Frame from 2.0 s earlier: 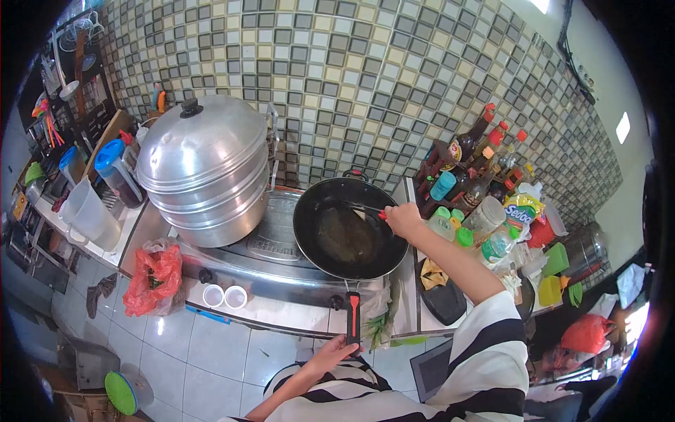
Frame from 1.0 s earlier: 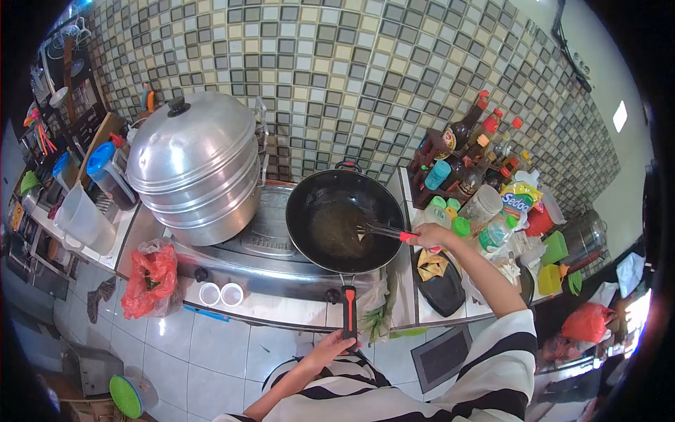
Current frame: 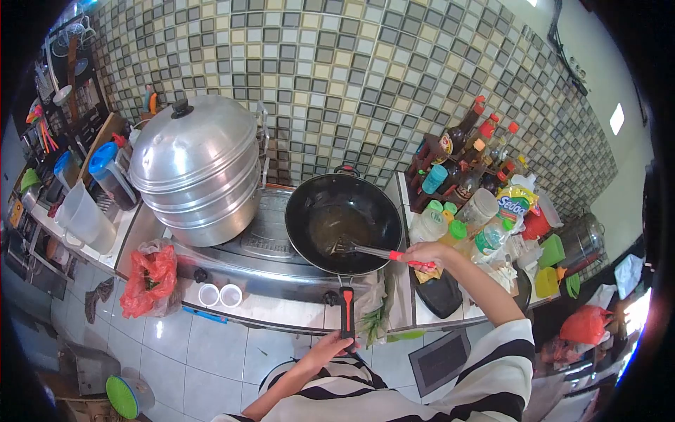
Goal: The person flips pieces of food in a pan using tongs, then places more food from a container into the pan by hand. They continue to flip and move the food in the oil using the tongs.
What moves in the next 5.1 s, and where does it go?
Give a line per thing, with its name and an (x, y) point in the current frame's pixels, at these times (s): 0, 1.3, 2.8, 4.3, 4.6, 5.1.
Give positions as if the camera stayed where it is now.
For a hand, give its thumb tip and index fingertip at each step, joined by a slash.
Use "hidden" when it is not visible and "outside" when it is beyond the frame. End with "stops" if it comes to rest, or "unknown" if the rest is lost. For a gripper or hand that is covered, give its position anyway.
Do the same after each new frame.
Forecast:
metal tongs with red handle: (382, 253) (390, 226) (398, 250) (404, 290) stops
golden fried triangle pastry: (337, 248) (358, 171) (366, 196) (390, 238) stops
right hand: (397, 259)/(410, 265) (409, 264)/(419, 265) (417, 289)/(427, 289) (412, 325)/(420, 327) (409, 327)/(418, 326) (408, 330)/(415, 329)

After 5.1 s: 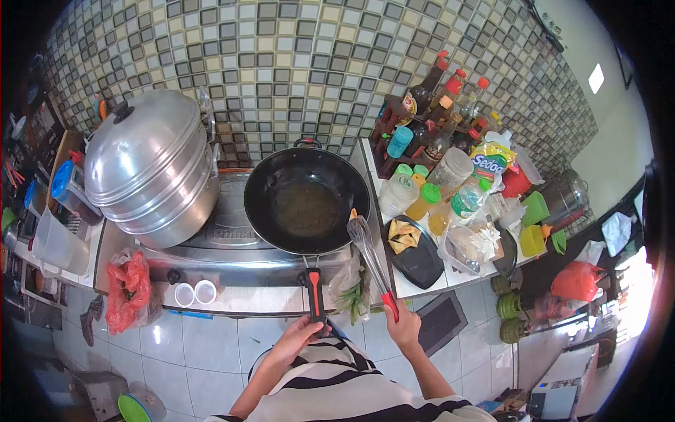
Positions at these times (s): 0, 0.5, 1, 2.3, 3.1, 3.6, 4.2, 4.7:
metal tongs with red handle: (374, 268) (379, 273) (378, 275) (388, 254) (360, 229) (369, 228) (343, 228) (300, 241)
white triangle pastry: hidden hidden hidden hidden hidden (492, 247) (517, 233) (330, 205)
left hand: (320, 324)/(325, 322) (319, 324)/(325, 322) (320, 323)/(325, 321) (311, 340)/(310, 328) (366, 272)/(372, 286) (380, 263)/(385, 275) (362, 266)/(371, 275) (323, 283)/(332, 295)
right hand: (387, 308)/(396, 305) (388, 311)/(396, 312) (387, 313)/(393, 312) (385, 304)/(380, 304) (482, 277)/(482, 271) (494, 251)/(495, 246) (521, 231)/(521, 229) (340, 194)/(338, 191)

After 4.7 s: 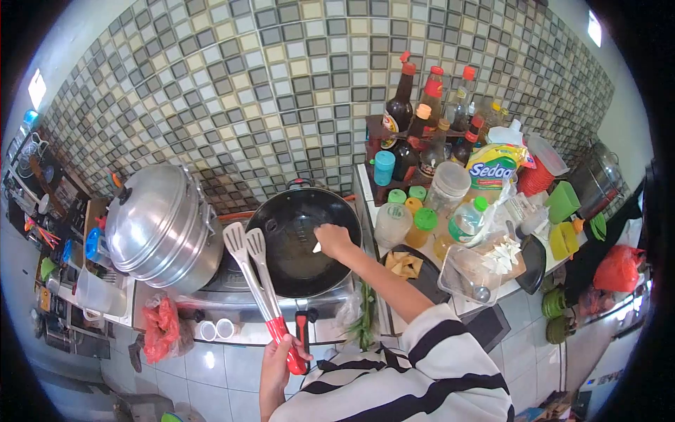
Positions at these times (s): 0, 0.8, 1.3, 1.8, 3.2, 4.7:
metal tongs with red handle: (265, 299) (288, 281) (307, 278) (295, 287) (242, 299) (290, 284)
white triangle pastry: hidden hidden (502, 248) (501, 248) (315, 238) (321, 240)
left hand: (285, 334)/(297, 343) (304, 323)/(313, 330) (320, 317)/(333, 325) (313, 326)/(327, 333) (267, 342)/(279, 349) (306, 322)/(318, 331)
right hand: (323, 238)/(321, 235) (414, 273)/(413, 265) (505, 253)/(504, 246) (500, 256)/(503, 245) (318, 231)/(316, 229) (507, 250)/(507, 248)

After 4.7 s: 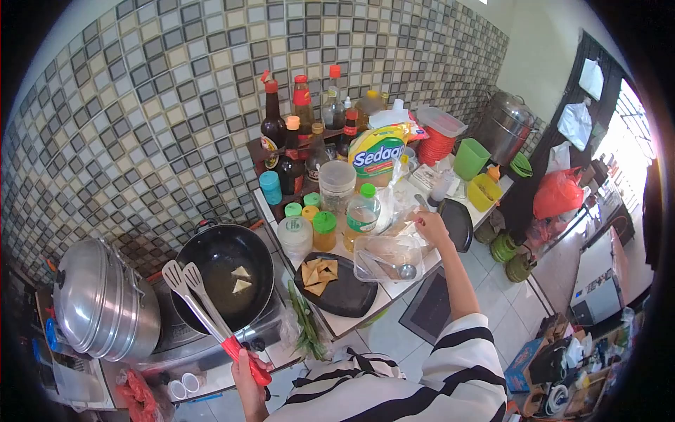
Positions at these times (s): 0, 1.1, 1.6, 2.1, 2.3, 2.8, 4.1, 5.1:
metal tongs with red handle: (211, 320) (188, 338) (187, 339) (187, 339) (181, 346) (181, 347) (206, 327) (194, 341)
white triangle pastry: (415, 223) (418, 207) (426, 219) (287, 272) (235, 276) (222, 282) stops
white triangle pastry: hidden hidden hidden hidden hidden hidden (418, 213) (229, 302)
left hand: (238, 350)/(253, 356) (214, 368)/(229, 373) (212, 368)/(230, 373) (214, 368)/(230, 373) (211, 374)/(226, 378) (214, 375)/(229, 379) (234, 357)/(248, 361) (224, 369)/(240, 374)
right hand: (419, 222)/(418, 221) (423, 207)/(426, 205) (428, 220)/(432, 218) (285, 267)/(284, 263) (233, 270)/(233, 270) (212, 267)/(211, 263) (417, 210)/(418, 209) (222, 283)/(220, 280)

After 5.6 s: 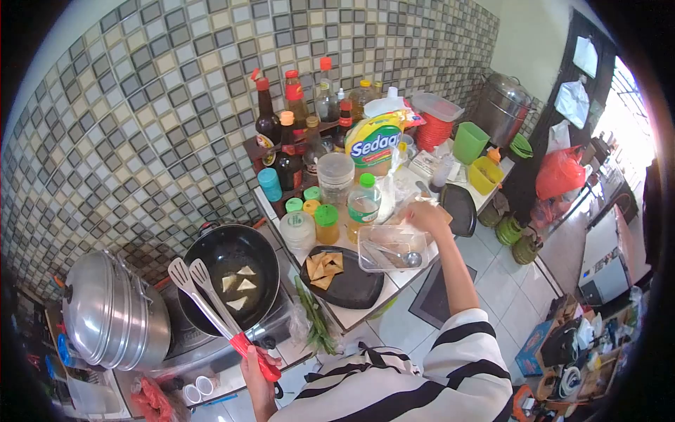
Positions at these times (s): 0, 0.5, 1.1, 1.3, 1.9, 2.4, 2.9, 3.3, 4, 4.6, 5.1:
metal tongs with red handle: (220, 318) (227, 317) (212, 333) (203, 338) (188, 356) (199, 336) (217, 314) (219, 323) (198, 341) (188, 352) (192, 345)
white triangle pastry: hidden (415, 209) (412, 188) (342, 211) (227, 261) (223, 275) stops
white triangle pastry: hidden hidden hidden hidden hidden hidden (432, 215) (432, 216) (437, 197) (234, 265) (234, 264)
left hand: (246, 348)/(263, 352) (254, 348)/(270, 353) (238, 358)/(255, 362) (233, 364)/(249, 368) (222, 380)/(237, 383) (229, 366)/(246, 370) (243, 343)/(259, 348) (246, 351)/(261, 355) (229, 368)/(244, 372) (220, 379)/(233, 382) (227, 375)/(240, 379)
right hand: (409, 217)/(408, 217) (420, 208)/(419, 208) (413, 181)/(413, 177) (339, 202)/(338, 193) (227, 261)/(225, 260) (257, 272)/(250, 264) (437, 214)/(437, 211) (431, 222)/(438, 216) (430, 207)/(434, 196) (233, 267)/(232, 261) (225, 248)/(221, 244)

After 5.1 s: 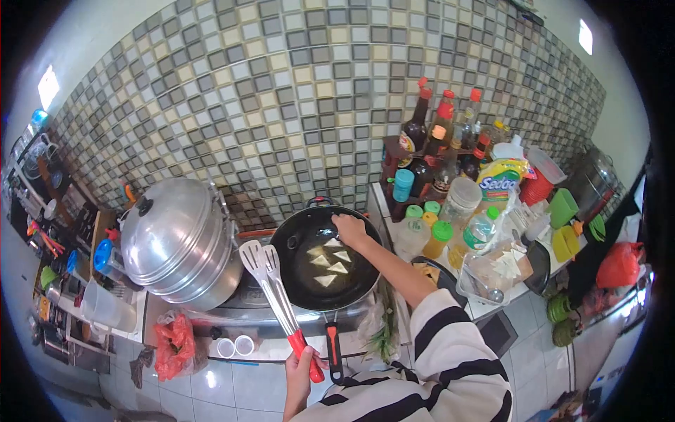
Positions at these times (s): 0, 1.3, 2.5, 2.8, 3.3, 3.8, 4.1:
metal tongs with red handle: (281, 307) (321, 297) (271, 308) (273, 312) (313, 291) (339, 285) (327, 291)
white triangle pastry: hidden (523, 261) (317, 266) (312, 270) (322, 271) stops
left hand: (306, 347)/(316, 354) (339, 332)/(349, 340) (296, 347)/(306, 354) (297, 349)/(308, 357) (328, 330)/(336, 338) (354, 323)/(362, 332) (345, 327)/(353, 335)
right hand: (340, 227)/(337, 222) (523, 258)/(527, 261) (321, 261)/(320, 258) (320, 260)/(317, 257) (472, 274)/(474, 272) (522, 252)/(524, 248) (523, 256)/(526, 253)

